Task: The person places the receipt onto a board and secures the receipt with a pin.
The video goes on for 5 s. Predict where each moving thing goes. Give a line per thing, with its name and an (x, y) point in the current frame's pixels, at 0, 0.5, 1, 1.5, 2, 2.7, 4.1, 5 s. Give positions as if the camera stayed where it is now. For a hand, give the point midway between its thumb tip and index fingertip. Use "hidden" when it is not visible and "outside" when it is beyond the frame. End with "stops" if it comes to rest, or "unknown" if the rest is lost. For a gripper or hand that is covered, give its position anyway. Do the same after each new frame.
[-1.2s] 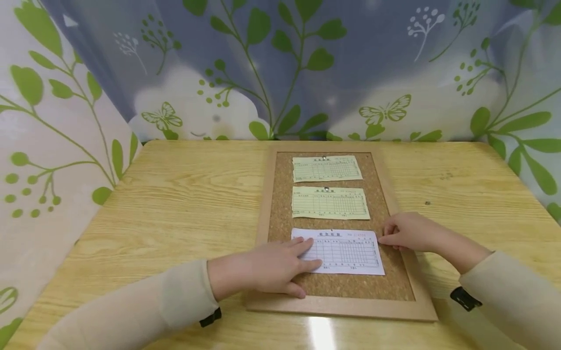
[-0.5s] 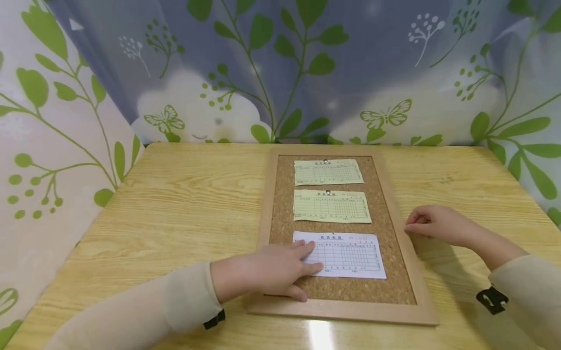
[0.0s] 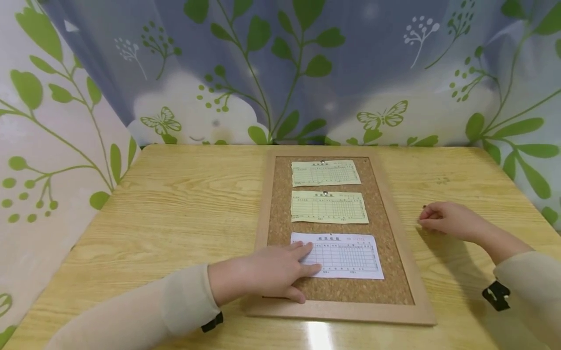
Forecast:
small metal thumbtack: (424, 206) (424, 206) (424, 206) hidden hidden (401, 208) (365, 221) (348, 228)
right hand: (412, 220) (425, 215) (422, 206) (416, 207) (413, 208) (396, 204) (363, 217) (345, 225)

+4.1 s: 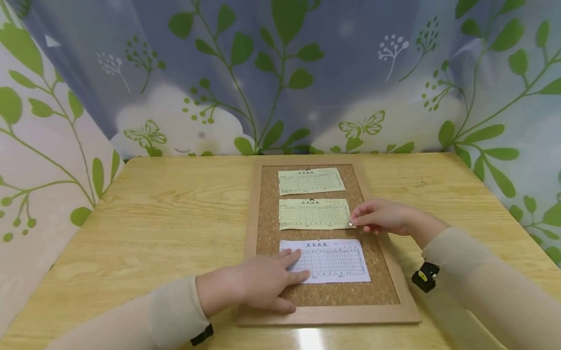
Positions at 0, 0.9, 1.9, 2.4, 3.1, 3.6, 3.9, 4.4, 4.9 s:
small metal thumbtack: (351, 225) (334, 233) (324, 237) (319, 239) stops
right hand: (348, 221) (332, 229) (323, 233) (319, 234) stops

